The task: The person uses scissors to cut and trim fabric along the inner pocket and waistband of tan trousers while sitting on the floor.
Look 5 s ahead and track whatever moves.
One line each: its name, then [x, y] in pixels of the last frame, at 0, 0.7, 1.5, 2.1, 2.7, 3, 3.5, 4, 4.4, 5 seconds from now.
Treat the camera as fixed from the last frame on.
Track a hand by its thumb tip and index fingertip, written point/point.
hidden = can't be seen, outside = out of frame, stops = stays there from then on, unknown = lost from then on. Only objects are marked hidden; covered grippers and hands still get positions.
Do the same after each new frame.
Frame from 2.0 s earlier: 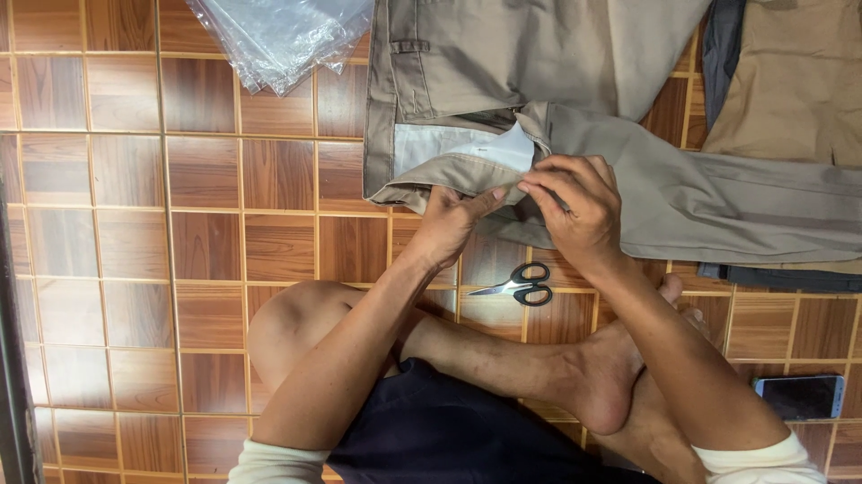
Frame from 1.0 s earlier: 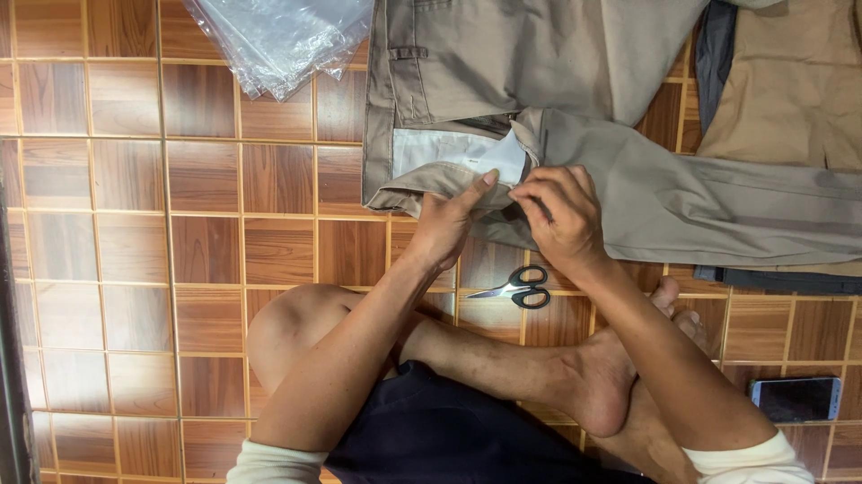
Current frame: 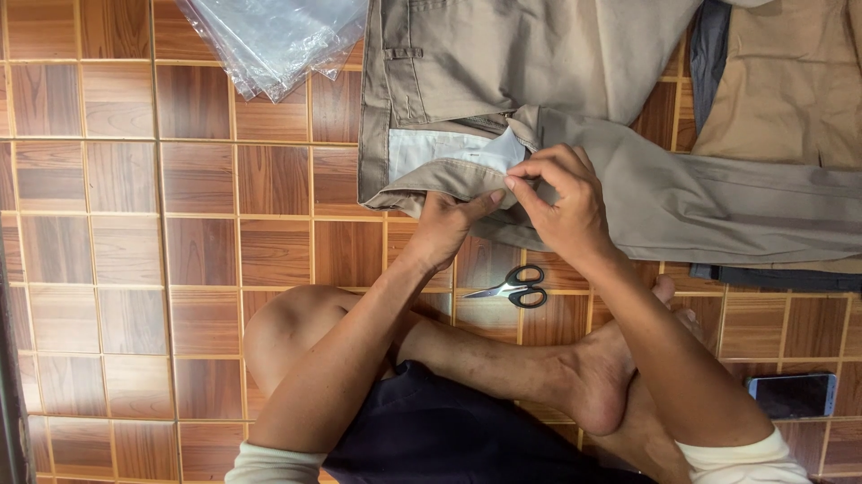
black-handled scissors: [510, 288] [510, 288] [510, 288] [510, 288] [537, 283] [583, 210] [561, 199] [561, 200] [554, 196] [553, 191]
left hand: [511, 197]/[503, 166] [511, 200]/[506, 176] [523, 197]/[513, 171] [514, 200]/[508, 176] [511, 195]/[501, 173] [502, 201]/[500, 180] [506, 197]/[507, 186] [508, 201]/[513, 189] [510, 202]/[511, 184] [511, 201]/[509, 181]
right hand: [511, 173]/[512, 170] [508, 179]/[507, 179] [523, 158]/[513, 155] [532, 226]/[533, 227] [556, 289]/[554, 270] [577, 253]/[612, 205] [562, 239]/[596, 198] [565, 240]/[594, 202] [554, 237]/[595, 203] [559, 220]/[599, 199]

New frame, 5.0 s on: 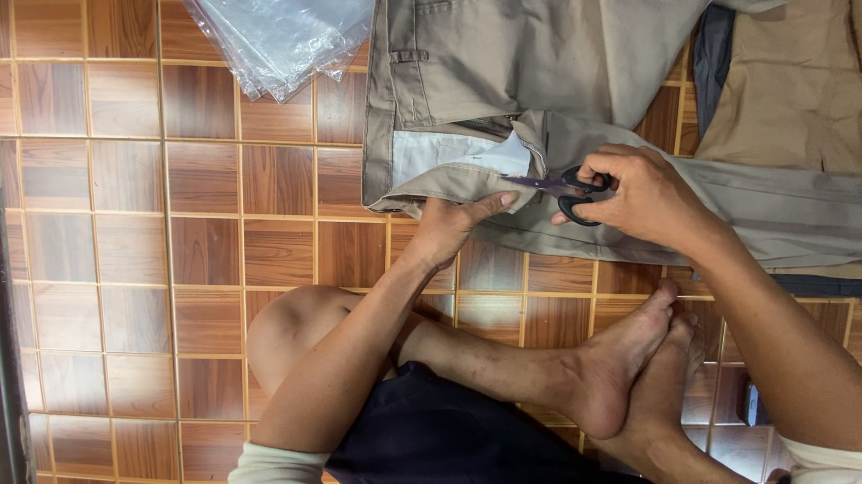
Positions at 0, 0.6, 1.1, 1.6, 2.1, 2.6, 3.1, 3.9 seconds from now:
black-handled scissors: [556, 188] [555, 190] [540, 278] [518, 297] stops
left hand: [515, 197]/[513, 177] [524, 198]/[523, 183] [496, 188]/[481, 162] [503, 191]/[493, 169] [508, 191]/[499, 168] [504, 192]/[504, 184] [517, 177]/[504, 167] [507, 182]/[500, 169]
right hand: [562, 217]/[603, 196] [569, 213]/[584, 196] [567, 284]/[562, 262] [523, 202]/[513, 175] [518, 130]/[521, 126] [308, 249]/[196, 216] [526, 172]/[537, 159] [518, 176]/[519, 167]

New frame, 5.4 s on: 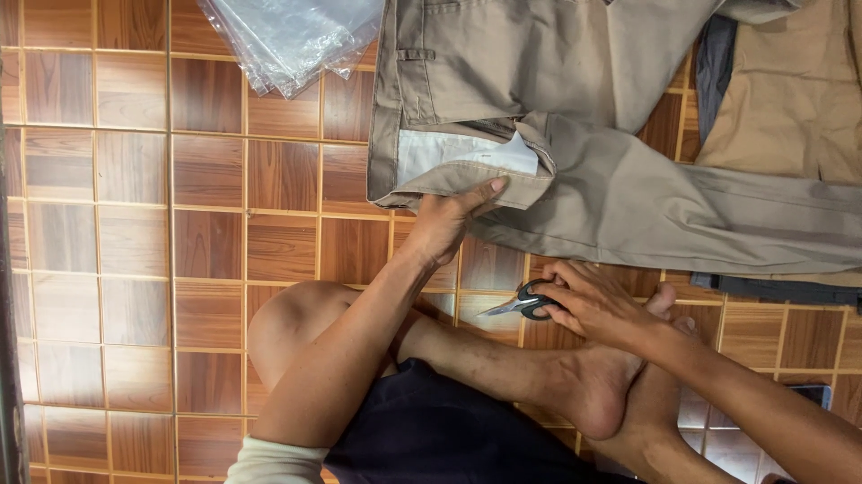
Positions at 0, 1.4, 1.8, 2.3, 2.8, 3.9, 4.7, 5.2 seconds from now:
black-handled scissors: [521, 302] [571, 197] [577, 194] [560, 194] [556, 187] [553, 188] [512, 305] [518, 301]
left hand: [508, 186]/[497, 169] [507, 192]/[510, 182] [508, 191]/[512, 185] [507, 196]/[513, 180] [510, 194]/[514, 183] [522, 194]/[518, 185] [500, 178]/[492, 166] [498, 194]/[499, 181]
right hand: [549, 307]/[541, 292] [578, 237]/[611, 202] [586, 232]/[619, 197] [564, 231]/[603, 198] [559, 222]/[599, 198] [570, 212]/[584, 195] [528, 306]/[542, 302] [513, 169]/[512, 155]

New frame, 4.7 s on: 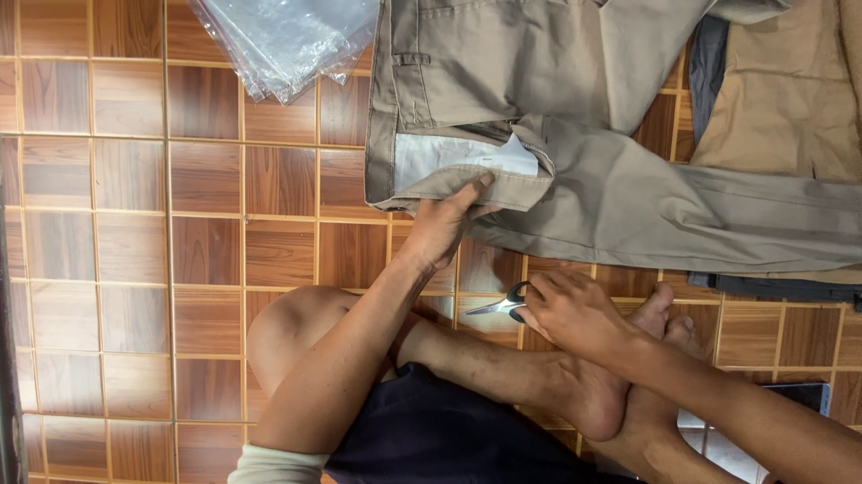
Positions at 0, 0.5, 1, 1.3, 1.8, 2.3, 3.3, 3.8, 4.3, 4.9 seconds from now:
grayish-tan trousers with white lining: [567, 122] [566, 120] [565, 121] [574, 122] [558, 115] [585, 113] stops
left hand: [495, 177]/[487, 166] [494, 193]/[494, 181] [484, 193]/[491, 196] [495, 199]/[494, 205] [461, 157]/[470, 187] [491, 160]/[494, 147] [515, 195]/[507, 160] [499, 201]/[489, 171] [517, 183]/[499, 156] [516, 185]/[499, 147]
right hand: [525, 305]/[539, 300] [507, 168]/[506, 154] [582, 127]/[553, 158] [290, 298]/[179, 265] [520, 156]/[550, 147] [601, 150]/[610, 153] [515, 189]/[526, 179] [518, 188]/[530, 181] [519, 198]/[528, 189] [520, 186]/[528, 174]

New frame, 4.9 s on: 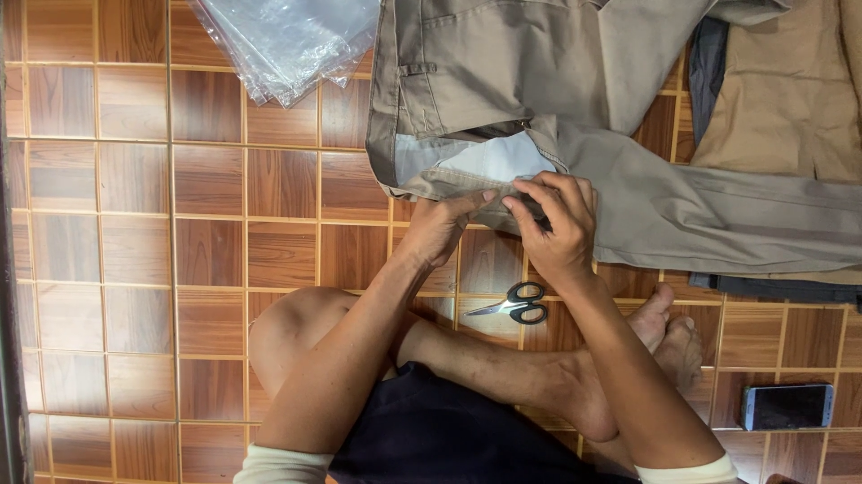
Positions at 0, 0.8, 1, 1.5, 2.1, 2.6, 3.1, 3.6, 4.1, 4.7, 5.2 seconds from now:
grayish-tan trousers with white lining: [568, 124] [568, 123] [567, 122] [575, 119] [586, 120] [582, 120] [586, 119] [585, 117] [583, 115] [575, 119] [578, 120]
left hand: [505, 193]/[489, 155] [494, 184]/[486, 159] [493, 183]/[494, 160] [441, 180]/[447, 177] [433, 159]/[443, 166] [492, 180]/[487, 153] [474, 162]/[482, 140] [474, 167]/[482, 146] [480, 173]/[476, 139] [482, 167]/[493, 154] [481, 168]/[501, 155]
right hand: [508, 195]/[515, 183] [533, 162]/[589, 128] [557, 164]/[552, 171] [586, 186]/[605, 177] [596, 193]/[615, 185] [602, 190]/[636, 164] [509, 189]/[528, 172] [514, 188]/[525, 173] [513, 186]/[514, 169] [504, 188]/[509, 179] [510, 185]/[501, 184]

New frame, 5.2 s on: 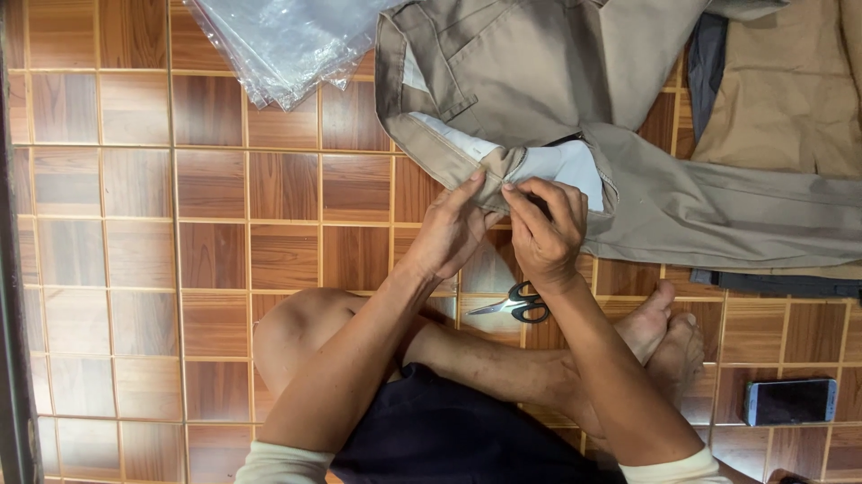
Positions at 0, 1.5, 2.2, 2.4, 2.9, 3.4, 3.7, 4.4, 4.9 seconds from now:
left hand: [482, 173]/[502, 159] [499, 184]/[497, 160] [505, 194]/[499, 168] [507, 193]/[502, 167] [512, 196]/[503, 165] [501, 184]/[497, 163] [504, 187]/[495, 165] [468, 181]/[422, 173] [488, 187]/[484, 175]
right hand: [511, 190]/[503, 189] [514, 169]/[509, 162] [506, 184]/[506, 173] [510, 177]/[508, 178] [513, 168]/[514, 168] [526, 154]/[516, 146] [499, 187]/[505, 168] [511, 162]/[509, 168] [500, 167]/[492, 172]

